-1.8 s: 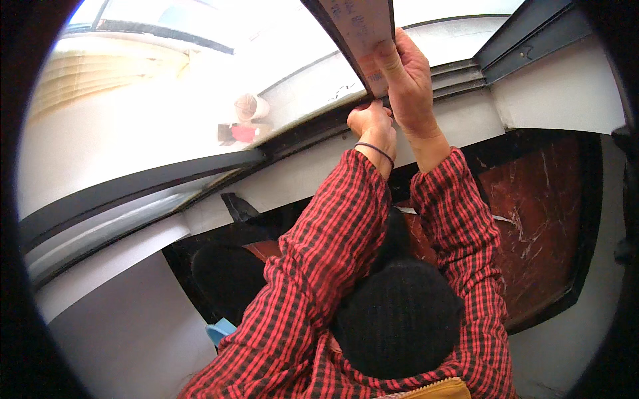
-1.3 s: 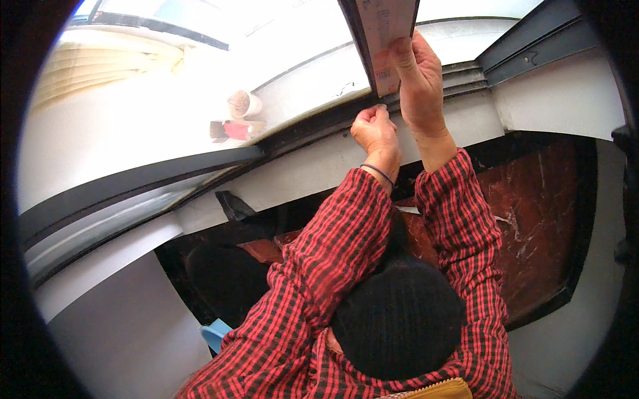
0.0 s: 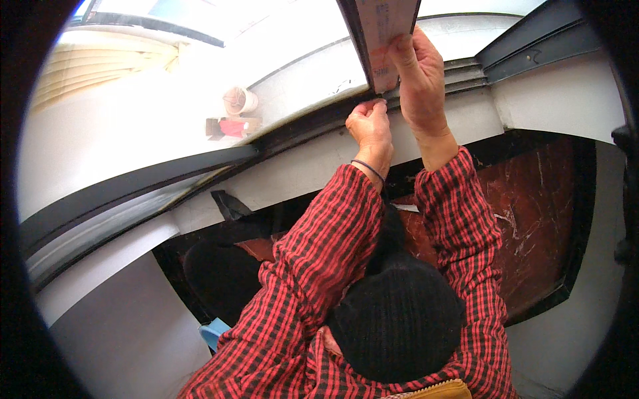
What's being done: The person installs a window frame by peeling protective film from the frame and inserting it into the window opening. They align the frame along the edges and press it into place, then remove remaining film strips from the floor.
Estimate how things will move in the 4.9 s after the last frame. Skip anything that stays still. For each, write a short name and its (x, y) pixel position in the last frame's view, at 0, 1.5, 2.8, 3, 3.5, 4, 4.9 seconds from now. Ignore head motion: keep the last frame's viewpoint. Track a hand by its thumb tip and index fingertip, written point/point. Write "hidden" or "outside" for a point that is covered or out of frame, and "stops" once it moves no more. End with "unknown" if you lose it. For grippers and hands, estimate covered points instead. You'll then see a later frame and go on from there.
dark-framed sliding window sash: (365, 45) (358, 49) (380, 48) (371, 39) (352, 42) (356, 41) (394, 23)
long printed protective film strip: (382, 35) (382, 35) (382, 35) (382, 35) (360, 44) (364, 48) (391, 41)
left hand: (381, 98)/(382, 101) (385, 92)/(385, 106) (386, 92)/(388, 103) (391, 86)/(394, 99) (379, 92)/(380, 97) (383, 96)/(388, 99) (394, 107)/(399, 109)
right hand: (395, 36)/(378, 34) (398, 40)/(377, 29) (429, 66)/(428, 66) (415, 69)/(412, 60) (396, 83)/(388, 63) (402, 79)/(399, 68) (393, 88)/(402, 87)

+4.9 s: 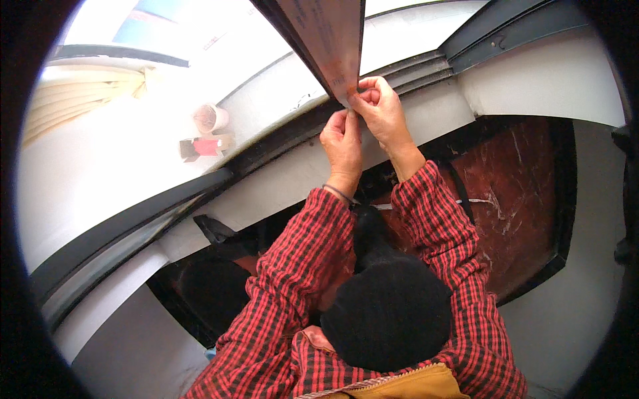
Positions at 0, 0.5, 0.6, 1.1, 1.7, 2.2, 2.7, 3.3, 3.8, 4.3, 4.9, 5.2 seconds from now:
dark-framed sliding window sash: (308, 48) (325, 44) (325, 34) hidden hidden hidden hidden hidden hidden hidden hidden hidden
long printed protective film strip: (334, 48) (354, 60) (359, 70) (361, 95) (402, 27) (552, 59) (559, 26) hidden hidden hidden hidden hidden
small metal scraper blade: hidden hidden hidden (397, 130) (401, 156) (396, 43) hidden hidden (595, 77) hidden hidden hidden
left hand: (352, 110)/(357, 111) (348, 93)/(368, 92) (355, 90)/(375, 88) (387, 131)/(405, 139) (401, 166)/(421, 144) (360, 50)/(405, 44) unknown
right hand: (347, 92)/(358, 88) (371, 124)/(379, 118) (379, 138)/(388, 133) (447, 123)/(436, 111) (441, 101)/(418, 113) (495, 206)/(463, 206) (475, 201)/(450, 196) (444, 187)/(415, 175) unknown

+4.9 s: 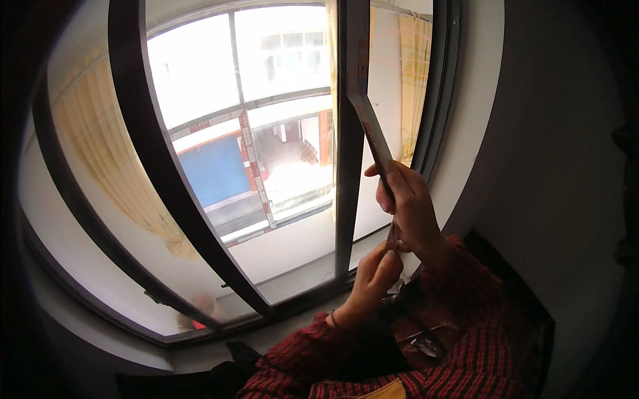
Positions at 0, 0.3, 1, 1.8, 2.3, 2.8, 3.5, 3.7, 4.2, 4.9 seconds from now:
dark-framed sliding window sash: (350, 135) (350, 135) (357, 117) (369, 94) (413, 106) stops
long printed protective film strip: (382, 165) (394, 146) (456, 131) (614, 176) (502, 343) (450, 346) (442, 350) (446, 347) (455, 343) (473, 333)
small metal scraper blade: (358, 204) (353, 200) (359, 199) (362, 199) (328, 231) (287, 269) (297, 345) (295, 361) (297, 359) (369, 220)
left hand: (388, 247)/(404, 247) (342, 211)/(362, 197) (357, 205)/(361, 199) (357, 201)/(363, 198) (361, 196)/(361, 185) (285, 271)/(292, 265) (294, 344)/(296, 345) (294, 364)/(293, 363) (297, 361)/(296, 359) (367, 229)/(374, 218)
right hand: (390, 163)/(368, 176) (410, 153)/(389, 171) (523, 176)/(495, 200) (607, 272)/(583, 291) (495, 347)/(494, 340) (453, 359)/(449, 351) (456, 348)/(462, 348) (462, 339)/(471, 346) (472, 336)/(471, 341) (492, 329)/(489, 330)

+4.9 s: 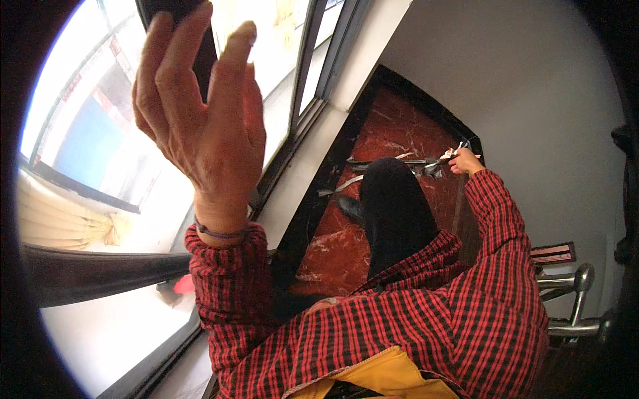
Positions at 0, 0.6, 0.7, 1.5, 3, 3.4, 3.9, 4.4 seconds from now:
long printed protective film strip: (434, 164) (416, 177) (410, 167) stops
small metal scraper blade: (250, 40) (97, 140) (91, 159) (97, 161) hidden hidden hidden hidden
left hand: (253, 61)/(261, 30) (107, 148)/(95, 125) (96, 166)/(86, 148) (128, 164)/(115, 148) (431, 144)/(442, 104) (317, 177)/(306, 172) (282, 223)/(276, 221) (285, 227)/(280, 226)
right hand: (452, 157)/(449, 158) (438, 143)/(430, 148) (434, 151)/(426, 143) (458, 161)/(436, 149) unknown

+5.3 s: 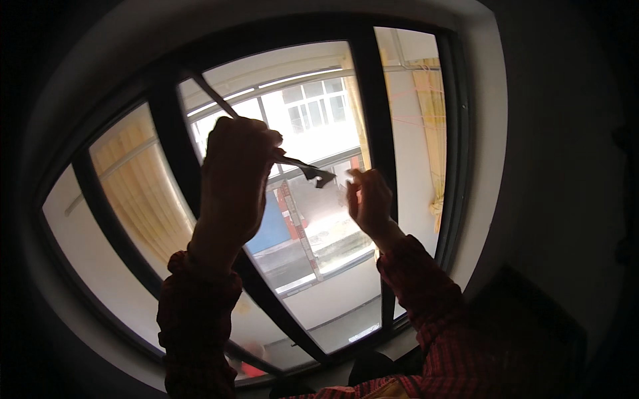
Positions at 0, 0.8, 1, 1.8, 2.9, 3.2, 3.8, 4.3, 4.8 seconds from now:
dark-framed sliding window sash: (381, 160) (361, 171) (341, 175) (354, 182) (213, 310) stops
shorter protective film strip: (240, 122) (152, 153) (115, 186) (168, 307) outside outside hidden hidden hidden
left hand: (279, 151)/(282, 142) (180, 188)/(177, 182) (152, 226)/(152, 229) outside (219, 394)/(217, 388) (187, 357)/(183, 354) (101, 264)/(101, 263) (89, 241)/(86, 239) (68, 252)/(66, 250)
right hand: (342, 181)/(345, 168) (333, 190)/(328, 181) (318, 199)/(313, 192) (328, 198)/(328, 189) outside outside outside outside outside

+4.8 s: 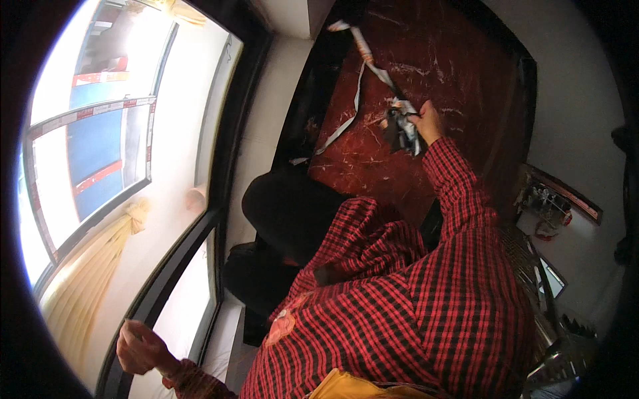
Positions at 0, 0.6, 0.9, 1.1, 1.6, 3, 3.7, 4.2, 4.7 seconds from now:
long printed protective film strip: (401, 122) (409, 120) (349, 14) stops
left hand: (123, 320)/(122, 324) (159, 341)/(154, 345) (173, 280)/(172, 281) (218, 195)/(216, 197) (248, 107)/(246, 110) (249, 76)/(246, 82) stops
right hand: (409, 117)/(422, 112) (423, 119)/(426, 110) (433, 82)/(435, 85) (426, 61)/(426, 65) unknown

